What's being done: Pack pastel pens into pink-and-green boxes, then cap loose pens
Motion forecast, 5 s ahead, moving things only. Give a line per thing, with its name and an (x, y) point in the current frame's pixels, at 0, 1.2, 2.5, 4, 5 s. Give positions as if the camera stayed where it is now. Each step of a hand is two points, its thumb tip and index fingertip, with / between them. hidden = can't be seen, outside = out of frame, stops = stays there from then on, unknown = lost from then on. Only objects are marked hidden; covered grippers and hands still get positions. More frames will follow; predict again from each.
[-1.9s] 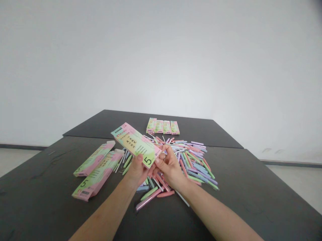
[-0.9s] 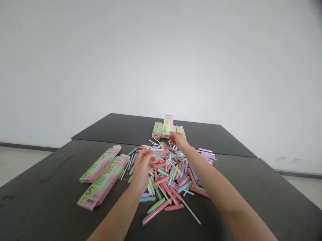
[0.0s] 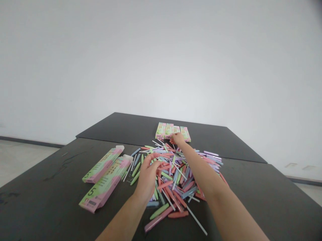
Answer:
pink-and-green pen box: (107, 183) (100, 193) (171, 150) (154, 158) (145, 154)
left hand: (162, 163)/(160, 157) (163, 176)/(168, 183) (164, 165)/(167, 157) (158, 174)/(167, 159) (152, 168)/(158, 148)
right hand: (170, 133)/(171, 134) (114, 196)/(91, 201) (186, 160)/(185, 144) (180, 158)/(156, 176) (166, 183)/(173, 172)

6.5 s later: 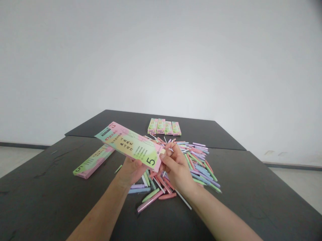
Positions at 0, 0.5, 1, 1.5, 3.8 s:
pink-and-green pen box: (131, 145) (130, 144) (129, 144) (138, 143) (167, 125)
left hand: (142, 161)/(152, 142) (139, 155)/(142, 139) (143, 155)/(147, 144) (143, 149)/(150, 138) (150, 153)/(149, 148)
right hand: (161, 154)/(166, 151) (152, 169)/(161, 157) (155, 166)/(160, 157) (156, 159)/(160, 155) (166, 128)/(168, 126)

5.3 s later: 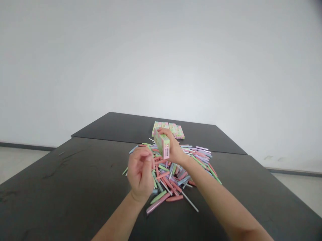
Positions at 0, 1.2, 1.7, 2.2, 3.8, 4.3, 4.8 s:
pink-and-green pen box: (162, 143) (171, 148) (172, 153) (163, 146) hidden (182, 130) (182, 130)
right hand: (156, 152)/(158, 134) (178, 149)/(175, 138) (177, 156)/(172, 145) (174, 153)/(170, 142) unknown

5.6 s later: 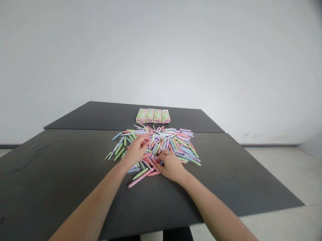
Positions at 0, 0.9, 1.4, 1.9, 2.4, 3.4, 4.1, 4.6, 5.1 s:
pink pen barrel: (157, 161) (161, 150) (158, 146) (158, 137) (154, 130) (150, 132) hidden hidden (151, 136)
left hand: (149, 144)/(152, 142) (154, 146)/(157, 143) (161, 147)/(161, 150) (158, 139)/(159, 138) (156, 132)/(158, 134) (153, 134)/(154, 133) (145, 141)/(150, 139) (151, 147)/(148, 147) (152, 140)/(151, 143)
right hand: (157, 162)/(157, 163) (161, 151)/(159, 154) (161, 152)/(157, 152) (163, 135)/(161, 134) (168, 129)/(164, 129) (165, 144)/(164, 146) (155, 152)/(150, 149) (160, 147)/(153, 146) (164, 143)/(158, 142)

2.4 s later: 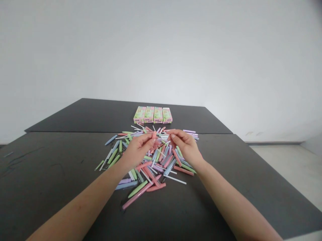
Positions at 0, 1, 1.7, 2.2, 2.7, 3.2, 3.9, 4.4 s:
pink pen barrel: (154, 137) (149, 138) hidden hidden (150, 142) (148, 144) (150, 142) (149, 140)
left hand: (157, 140)/(159, 142) (153, 141)/(154, 138) (143, 147)/(149, 144) (150, 155)/(147, 155) (151, 147)/(150, 150) (150, 138)/(153, 138) (150, 135)/(151, 126) (150, 135)/(151, 126)
right hand: (171, 136)/(167, 135) (168, 151)/(165, 153) (156, 162)/(150, 157) (161, 155)/(153, 153) (166, 149)/(159, 148) (161, 149)/(159, 152) (153, 158)/(152, 164) (152, 157)/(151, 161)

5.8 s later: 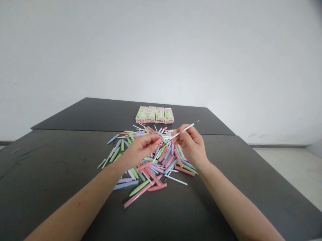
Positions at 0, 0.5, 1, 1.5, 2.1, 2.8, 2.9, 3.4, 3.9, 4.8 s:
pink pen barrel: (157, 142) (161, 144) (162, 145) (152, 137) (151, 138) (151, 139) (152, 138) (152, 139) stops
white pen refill: (183, 131) (178, 133) (171, 138) (158, 126) (157, 126) (158, 127) (158, 127) (159, 128) (159, 128) (160, 130)
left hand: (160, 146)/(164, 142) (163, 149)/(167, 144) (164, 149)/(168, 146) (155, 136)/(157, 138) (154, 137)/(155, 140) (155, 138)/(157, 139) (155, 138)/(157, 139) (155, 139)/(158, 136) (156, 139)/(160, 137) (157, 140)/(158, 143)
right hand: (180, 131)/(179, 132) (175, 134)/(170, 135) (176, 135)/(172, 131) (171, 147)/(164, 146) (170, 147)/(166, 148) unknown

